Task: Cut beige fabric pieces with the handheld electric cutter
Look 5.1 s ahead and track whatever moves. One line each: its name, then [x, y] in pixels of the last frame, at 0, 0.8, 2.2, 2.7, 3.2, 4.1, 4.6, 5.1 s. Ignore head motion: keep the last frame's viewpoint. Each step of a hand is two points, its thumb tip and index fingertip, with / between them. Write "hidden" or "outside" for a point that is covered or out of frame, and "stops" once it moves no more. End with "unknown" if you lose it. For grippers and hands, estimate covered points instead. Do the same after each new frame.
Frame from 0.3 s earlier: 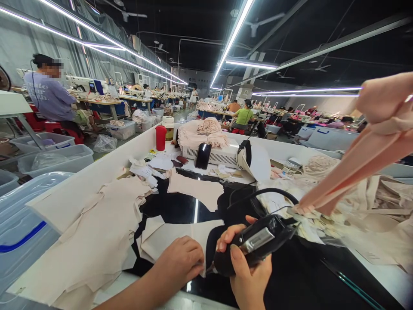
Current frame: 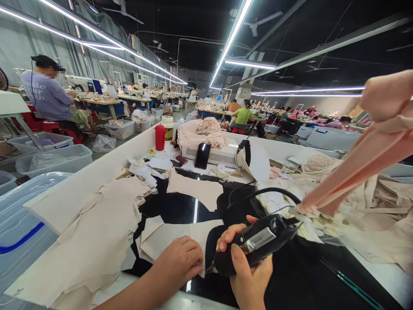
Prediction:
black handheld electric cutter: [257, 244] [257, 245] [254, 243] [250, 243] [284, 227] [282, 226] [282, 227] [284, 234]
beige fabric piece: [179, 237] [179, 237] [179, 237] [177, 238] [166, 250] stops
left hand: [198, 270]/[200, 267] [197, 268]/[201, 266] [199, 267]/[200, 273] [199, 268]/[200, 275] [205, 276]/[209, 279] [224, 271]/[226, 259] [225, 273]/[227, 259] [222, 273]/[229, 261]
right hand: [233, 239]/[248, 221] [233, 241]/[247, 224] [230, 237]/[245, 221] [228, 238]/[241, 222] [261, 218]/[277, 208] [256, 221]/[265, 223] [261, 219]/[270, 214] [257, 227]/[272, 217]

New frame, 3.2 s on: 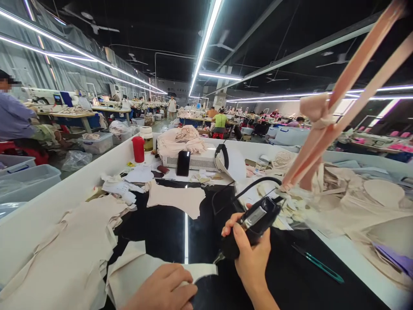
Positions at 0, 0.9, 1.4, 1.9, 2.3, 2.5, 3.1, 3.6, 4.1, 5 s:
black handheld electric cutter: [253, 224] [252, 223] [251, 224] [254, 231] [257, 235] [257, 236] [245, 229] [252, 230] [252, 237] [258, 242]
left hand: [188, 292]/[193, 295] [209, 281]/[210, 268] [210, 283]/[211, 268] [208, 284]/[213, 269] [198, 279]/[203, 275] [193, 278]/[200, 279] [191, 280]/[199, 281] [190, 281]/[199, 281] [190, 279]/[202, 279] [193, 279]/[202, 278]
right hand: [234, 219]/[247, 207] [230, 223]/[239, 223] [234, 220]/[241, 214] [232, 228]/[245, 216] [235, 230]/[249, 220] [236, 232]/[250, 223] [224, 226]/[236, 215] [231, 227]/[243, 215] [231, 232]/[243, 220] [235, 236]/[248, 222]

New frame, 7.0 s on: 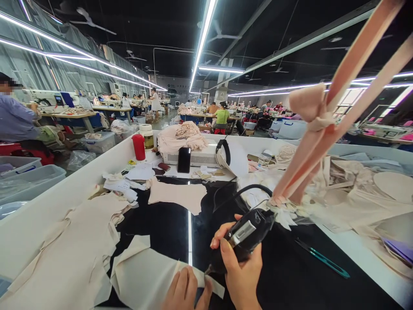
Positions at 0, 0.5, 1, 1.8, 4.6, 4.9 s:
black handheld electric cutter: [245, 236] [235, 230] [239, 241] [241, 254] [234, 233] [239, 247]
beige fabric piece: hidden hidden [152, 275] [153, 277] hidden [164, 268]
right hand: [223, 232]/[237, 220] [215, 228]/[229, 215] [216, 237]/[230, 224] [216, 245]/[233, 233] [213, 231]/[227, 219] [216, 243]/[228, 226]

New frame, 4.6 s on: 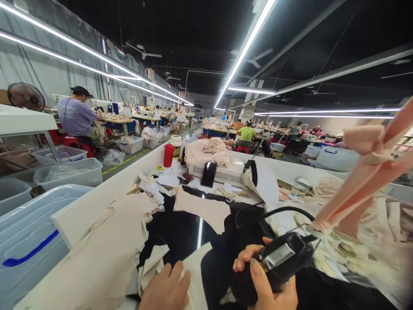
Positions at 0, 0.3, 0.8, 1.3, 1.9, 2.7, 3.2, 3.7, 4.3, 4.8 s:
black handheld electric cutter: [274, 263] [283, 281] [278, 282] [279, 283] [279, 274] [259, 254] [268, 273] [276, 284] [269, 274] [258, 265]
beige fabric piece: hidden [183, 280] [184, 284] [180, 284] [177, 284] [178, 283] [180, 303] [184, 297] [182, 296] [180, 301]
right hand: [251, 254]/[264, 245] [255, 268]/[267, 254] [249, 271]/[263, 257] [251, 271]/[263, 258] [249, 264]/[263, 250] [235, 247]/[249, 238] [239, 264]/[252, 249] [247, 273]/[259, 260] [240, 267]/[253, 251] [232, 256]/[245, 247]

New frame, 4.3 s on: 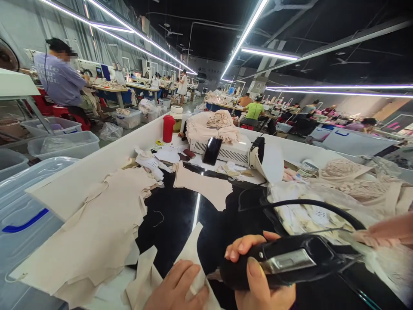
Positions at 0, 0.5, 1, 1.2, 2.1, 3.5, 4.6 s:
black handheld electric cutter: [284, 263] [272, 250] [281, 264] [278, 265] [281, 257] [234, 231] [239, 224]
beige fabric piece: [181, 264] [179, 268] [184, 277] [191, 281] [190, 276] hidden [188, 267]
left hand: [201, 296]/[204, 285] [199, 293]/[202, 285] [199, 286]/[202, 283] [192, 272]/[198, 272] [197, 286]/[201, 279] unknown
right hand: [248, 252]/[264, 236] [238, 239]/[254, 230] [248, 253]/[262, 240] [248, 254]/[261, 241] [245, 247]/[259, 234] [224, 225]/[239, 219] [221, 217]/[235, 212]

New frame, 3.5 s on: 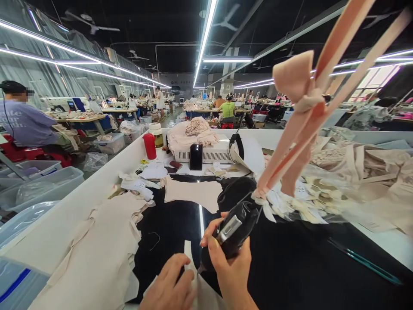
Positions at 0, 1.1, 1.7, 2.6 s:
black handheld electric cutter: [232, 231] [236, 223] [238, 212] [296, 193]
right hand: [210, 229]/[223, 219] [207, 222]/[219, 213] [207, 215]/[222, 210] unknown

